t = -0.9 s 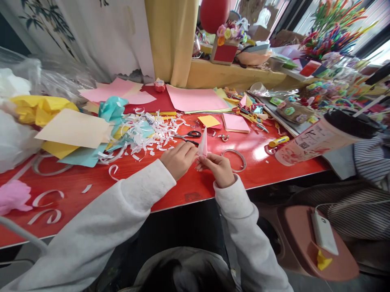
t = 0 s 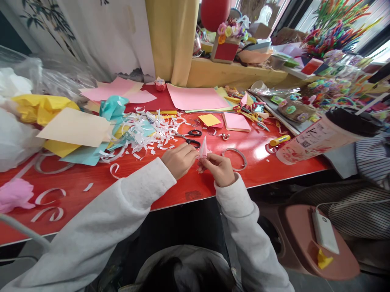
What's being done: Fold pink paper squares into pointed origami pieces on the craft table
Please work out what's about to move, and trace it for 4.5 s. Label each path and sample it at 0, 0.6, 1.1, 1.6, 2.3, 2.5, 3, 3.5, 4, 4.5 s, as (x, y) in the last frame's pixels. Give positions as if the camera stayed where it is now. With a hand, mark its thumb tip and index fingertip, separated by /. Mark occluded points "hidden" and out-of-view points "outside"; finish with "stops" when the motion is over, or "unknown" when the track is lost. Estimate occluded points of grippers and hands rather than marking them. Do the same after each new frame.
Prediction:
left hand: (198, 156)/(198, 156) (196, 155)/(198, 156) (197, 156)/(200, 155) (199, 158)/(199, 157) (197, 156)/(198, 156) (198, 156)/(198, 156) (195, 153)/(196, 153) (173, 139)/(174, 138) (196, 154)/(197, 153) (192, 148)/(195, 149)

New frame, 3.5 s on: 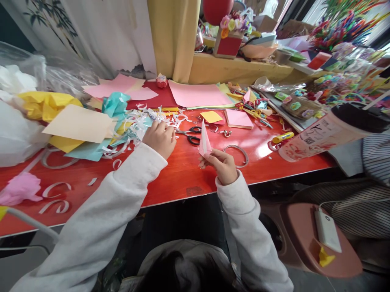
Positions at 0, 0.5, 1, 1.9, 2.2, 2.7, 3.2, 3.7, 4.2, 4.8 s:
left hand: (175, 135)/(175, 134) (197, 150)/(198, 150) (193, 144)/(196, 146) (198, 153)/(199, 150) stops

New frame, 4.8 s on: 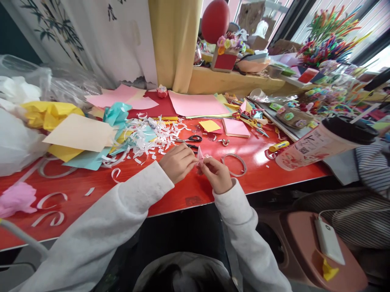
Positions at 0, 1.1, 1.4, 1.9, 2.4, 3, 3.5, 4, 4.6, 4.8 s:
pointed pink origami piece: (200, 156) (199, 154) (202, 153) (264, 150) (258, 150) (256, 151) (259, 151) (257, 153) stops
white tape backing strip: hidden (190, 143) (180, 160) (160, 194) stops
left hand: (196, 163)/(198, 161) (188, 147)/(187, 149) (147, 121)/(148, 121) (171, 140)/(172, 136) (172, 143)/(173, 136) (174, 144)/(174, 139) (174, 144)/(173, 139) (174, 144)/(173, 141) (173, 139)/(167, 140) (173, 139)/(167, 140)
right hand: (200, 165)/(199, 166) (203, 162)/(203, 165) (206, 163)/(204, 160) (262, 155)/(263, 148) (258, 151)/(256, 147) (256, 150)/(255, 151) (258, 150)/(257, 150) (257, 150)/(256, 149) (235, 130)/(231, 127) (232, 132)/(229, 130)

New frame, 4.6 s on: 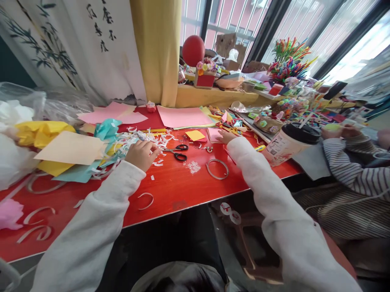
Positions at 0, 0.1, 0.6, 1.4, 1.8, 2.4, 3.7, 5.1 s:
pink paper square: (216, 135) (216, 135) (227, 102) (173, 135) (164, 140) (168, 142) (167, 154) (175, 143)
left hand: (160, 150)/(155, 151) (160, 150)/(155, 151) (158, 169)/(158, 168) (132, 134)/(133, 136) (153, 136)/(152, 133) (164, 137)/(172, 134) (161, 140)/(158, 144) (178, 153)/(167, 156)
right hand: (218, 138)/(215, 136) (216, 140)/(214, 139) (233, 107)/(233, 98) (183, 133)/(182, 125) (179, 131)/(168, 133) (175, 136)/(168, 142) (167, 146)/(170, 150) (178, 136)/(178, 141)

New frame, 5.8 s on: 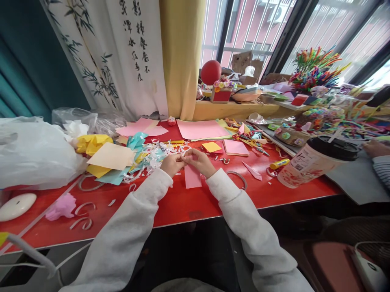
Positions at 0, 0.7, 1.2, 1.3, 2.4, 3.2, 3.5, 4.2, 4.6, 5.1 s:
pink paper square: (192, 173) (203, 161) (194, 170) (193, 173) (194, 163) (190, 161) (188, 164) (192, 170) (191, 173) (192, 175)
left hand: (190, 161)/(185, 164) (198, 174)/(190, 178) (191, 160)/(190, 160) (190, 161)/(189, 163) (190, 161)/(190, 153) (191, 169)/(190, 164) (184, 158)/(185, 158) (188, 157)/(192, 152) (190, 161)/(189, 151) (192, 164)/(193, 156)
right hand: (185, 157)/(187, 156) (206, 143)/(207, 148) (193, 149)/(195, 155) (190, 153)/(192, 158) (202, 144)/(199, 147) (189, 154)/(200, 164) (195, 150)/(201, 159) (197, 154)/(194, 155) (196, 156)/(192, 159) (194, 157)/(193, 160)

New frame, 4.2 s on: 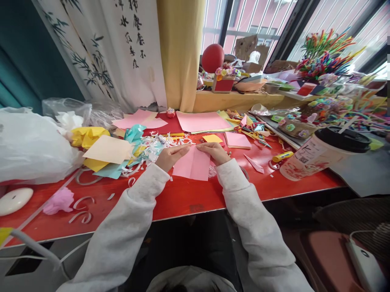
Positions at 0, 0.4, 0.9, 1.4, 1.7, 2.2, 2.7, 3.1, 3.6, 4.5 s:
pink paper square: (192, 164) (191, 166) (192, 169) (192, 171) (192, 171) (190, 171) (191, 172) (191, 172) (192, 174) (191, 167)
left hand: (188, 150)/(192, 145) (190, 154)/(189, 144) (193, 157)/(193, 148) (192, 161)/(193, 150) (192, 161)/(191, 156) (192, 163)/(190, 158) (192, 163)/(190, 158) (193, 165)/(189, 159) (192, 161)/(189, 163) (189, 157)/(186, 161)
right hand: (198, 147)/(195, 148) (196, 148)/(193, 152) (194, 150)/(193, 153) (194, 152)/(192, 155) (193, 153)/(191, 154) (195, 148)/(191, 151) (193, 156)/(191, 155) (192, 155)/(191, 157) (190, 157)/(188, 158) (193, 149)/(192, 151)

